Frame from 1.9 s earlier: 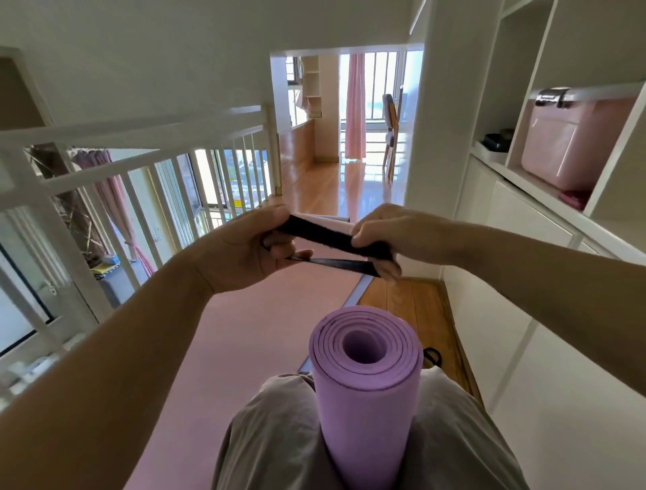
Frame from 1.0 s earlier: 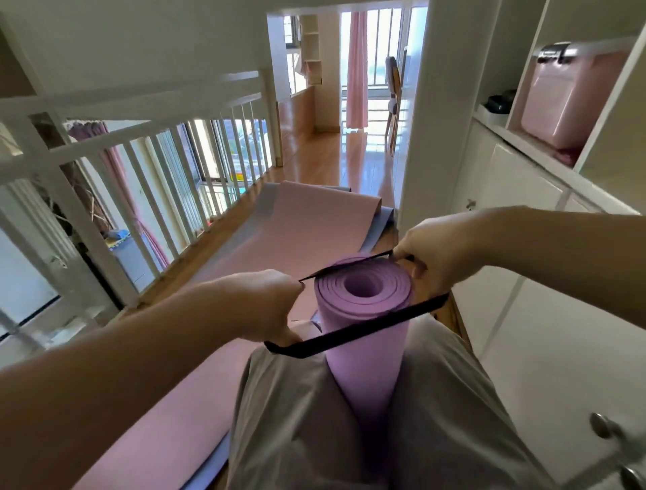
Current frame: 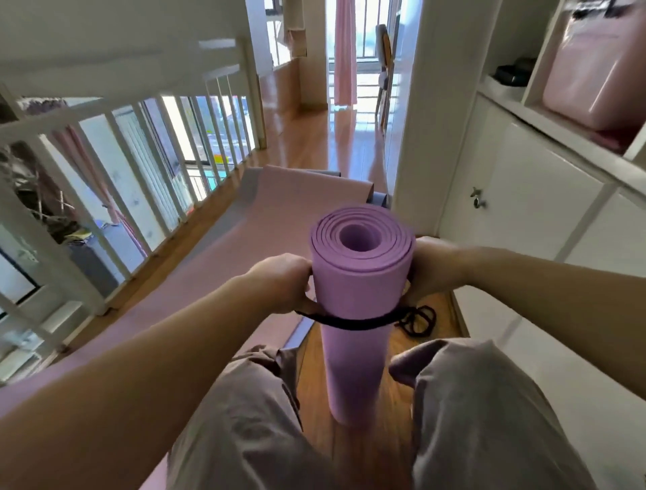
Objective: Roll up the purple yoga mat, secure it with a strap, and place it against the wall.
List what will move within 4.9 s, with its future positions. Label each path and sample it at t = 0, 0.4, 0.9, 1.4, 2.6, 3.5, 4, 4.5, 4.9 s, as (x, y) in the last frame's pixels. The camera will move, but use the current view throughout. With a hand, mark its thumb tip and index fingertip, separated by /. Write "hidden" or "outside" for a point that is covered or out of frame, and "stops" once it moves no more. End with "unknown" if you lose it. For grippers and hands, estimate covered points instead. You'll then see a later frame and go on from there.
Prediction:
purple yoga mat: (358, 308) (358, 308) (358, 308) (353, 251) (372, 288) (425, 175) (439, 182) (441, 183) (440, 188)
black elastic strap: (358, 323) (344, 291) (346, 335) (350, 333) (369, 331) (422, 194) (436, 185) stops
left hand: (324, 308)/(315, 285) (320, 276)/(317, 247) (328, 319)/(317, 297) (333, 314)/(321, 301) (360, 215)/(352, 196) (425, 126)/(415, 122) (446, 106)/(435, 109) (443, 125)/(443, 122) (439, 125)/(435, 118)
right hand: (390, 312)/(376, 279) (364, 268)/(361, 247) (362, 309)/(358, 292) (403, 192)/(394, 185) (369, 268)/(349, 224) (436, 144)/(424, 125) (442, 128)/(449, 108) (448, 116)/(439, 95) (443, 117)/(440, 94)

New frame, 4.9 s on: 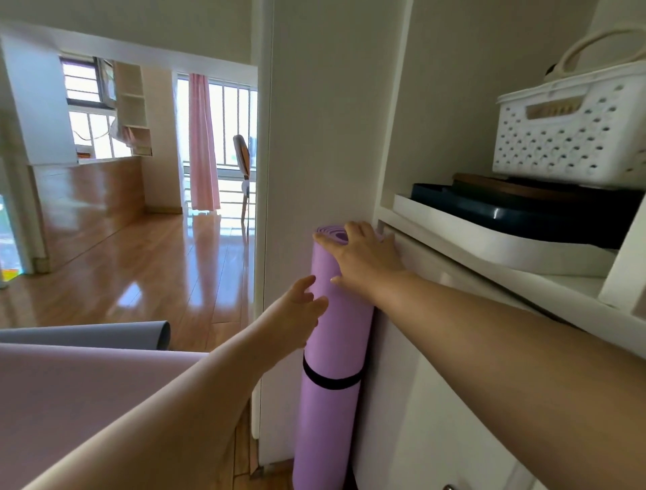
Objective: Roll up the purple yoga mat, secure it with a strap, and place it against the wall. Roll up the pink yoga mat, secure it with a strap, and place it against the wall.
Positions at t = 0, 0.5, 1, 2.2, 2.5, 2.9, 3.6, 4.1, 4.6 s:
pink yoga mat: (66, 399) (66, 399) (66, 399) (66, 399) (66, 399) hidden hidden hidden outside
left hand: (326, 296)/(314, 274) (320, 303)/(291, 272) outside/(172, 487) unknown
right hand: (330, 270)/(316, 225) (326, 271)/(310, 223) outside unknown

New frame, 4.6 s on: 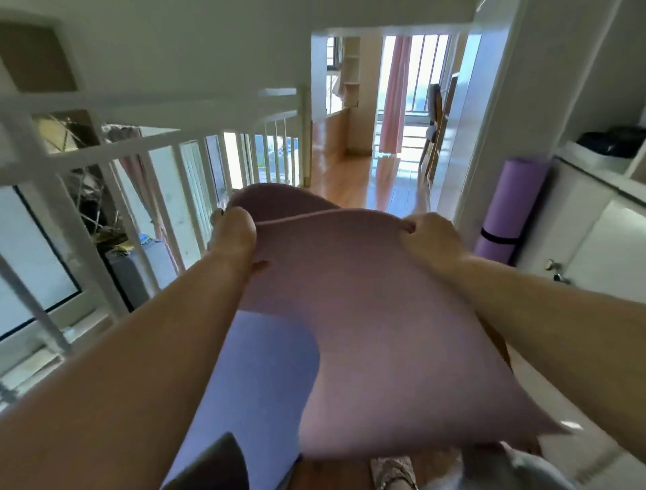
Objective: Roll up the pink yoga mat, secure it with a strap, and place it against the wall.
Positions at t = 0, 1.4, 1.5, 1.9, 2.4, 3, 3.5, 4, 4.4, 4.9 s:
pink yoga mat: (373, 313) outside outside outside outside outside outside (230, 274) (229, 371) (242, 418)
left hand: (234, 217)/(238, 208) (103, 347)/(120, 356) (99, 359)/(114, 368) (149, 368)/(163, 350) (11, 288)/(53, 261) (182, 306)/(191, 277) (62, 268)/(90, 247) (110, 338)/(116, 288) (244, 335)/(238, 259) (225, 345)/(237, 327)
right hand: (406, 232)/(396, 246) (263, 334)/(264, 320) (272, 312)/(265, 312) (168, 349)/(148, 342) (282, 347)/(289, 337) (236, 280)/(235, 289) (345, 398)/(362, 355) (346, 249)/(353, 265) (306, 287)/(332, 321) outside/(318, 402)

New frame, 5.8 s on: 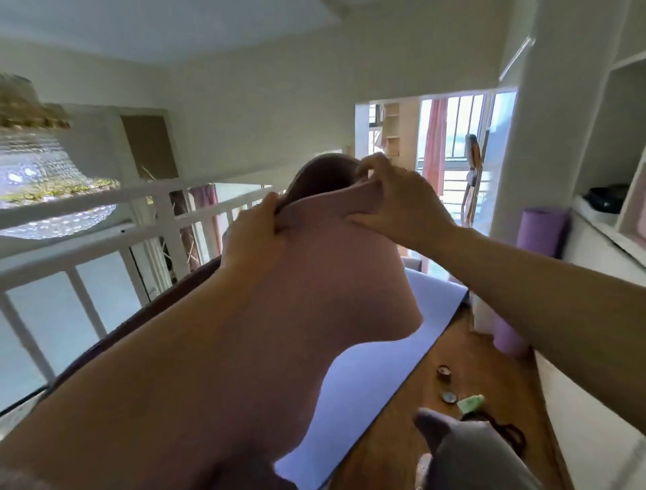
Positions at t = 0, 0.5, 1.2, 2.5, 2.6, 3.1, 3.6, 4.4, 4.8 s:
pink yoga mat: (313, 293) (328, 257) (309, 342) (338, 394) (350, 406) (343, 475) (351, 437) (351, 479) (356, 461)
left hand: (282, 219)/(288, 201) (273, 185)/(261, 167) (280, 291)/(278, 259) (346, 378)/(330, 351) (354, 405)/(340, 373) outside (353, 440)/(340, 421) outside outside
right hand: (345, 216)/(352, 170) (381, 199)/(391, 160) (305, 284)/(306, 270) (351, 409)/(372, 358) (362, 438)/(383, 393) outside (387, 453)/(406, 430) outside outside

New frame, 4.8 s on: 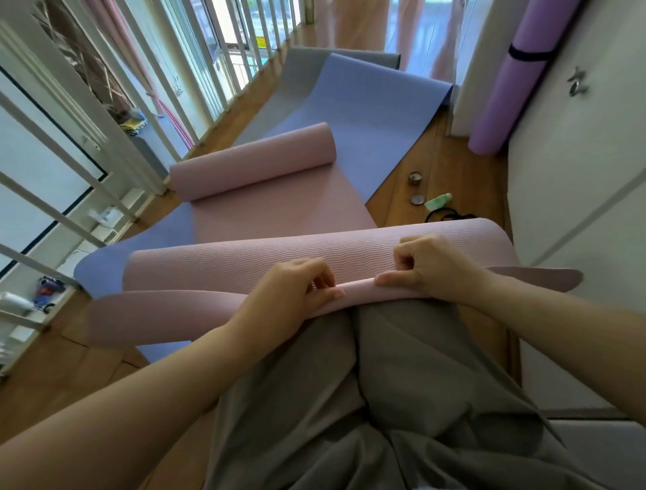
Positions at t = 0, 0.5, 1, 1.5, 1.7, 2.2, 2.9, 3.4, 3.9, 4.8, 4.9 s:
pink yoga mat: (323, 253) (314, 260) (316, 262) (308, 266) (315, 267) (313, 267) (316, 272) (305, 269) (316, 272) (312, 305) (311, 300)
left hand: (345, 288)/(334, 285) (325, 301)/(298, 304) (302, 305)/(290, 307) (311, 329)/(290, 313) (309, 325)/(289, 313) (307, 303)/(288, 304) (306, 321)/(307, 301) (307, 334)/(283, 318) (299, 322)/(284, 302) (305, 382)/(295, 355) (303, 364)/(296, 339)
right hand: (377, 278)/(405, 276) (377, 285)/(406, 280) (375, 281)/(408, 273) (362, 272)/(397, 267) (375, 308)/(395, 283) (372, 285)/(398, 279) (375, 298)/(394, 290) (359, 273)/(394, 274) (378, 305)/(390, 285) (388, 347)/(396, 326) (389, 338)/(398, 321)

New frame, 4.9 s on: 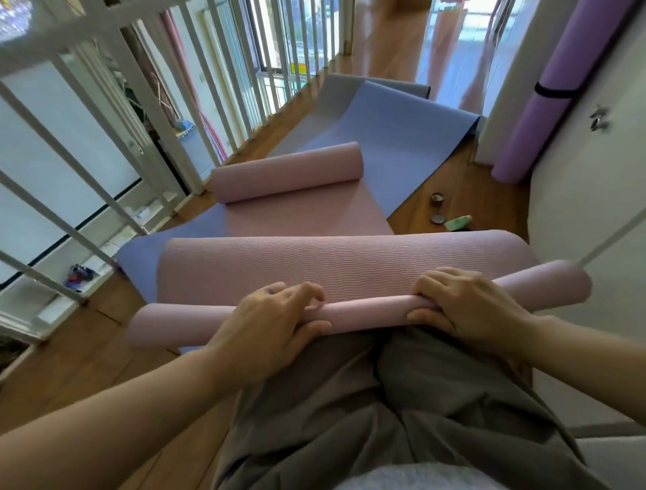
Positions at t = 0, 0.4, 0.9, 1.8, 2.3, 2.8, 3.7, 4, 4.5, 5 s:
pink yoga mat: (343, 273) (343, 260) (344, 253) (344, 208) (346, 287) (344, 264) (350, 257) (354, 245) (346, 276) (350, 273)
left hand: (333, 320)/(327, 306) (328, 276)/(329, 273) (337, 285)/(332, 273) (343, 214)/(332, 186) (345, 340)/(325, 314) (341, 284)/(326, 283) (362, 297)/(342, 244) (346, 269)/(343, 224) (362, 336)/(348, 277) (363, 306)/(342, 272)
right hand: (408, 309)/(416, 301) (387, 262)/(409, 277) (377, 260)/(399, 257) (385, 211)/(390, 195) (393, 328)/(404, 312) (379, 277)/(395, 269) (388, 298)/(392, 265) (380, 268)/(386, 240) (384, 335)/(378, 306) (378, 313)/(370, 277)

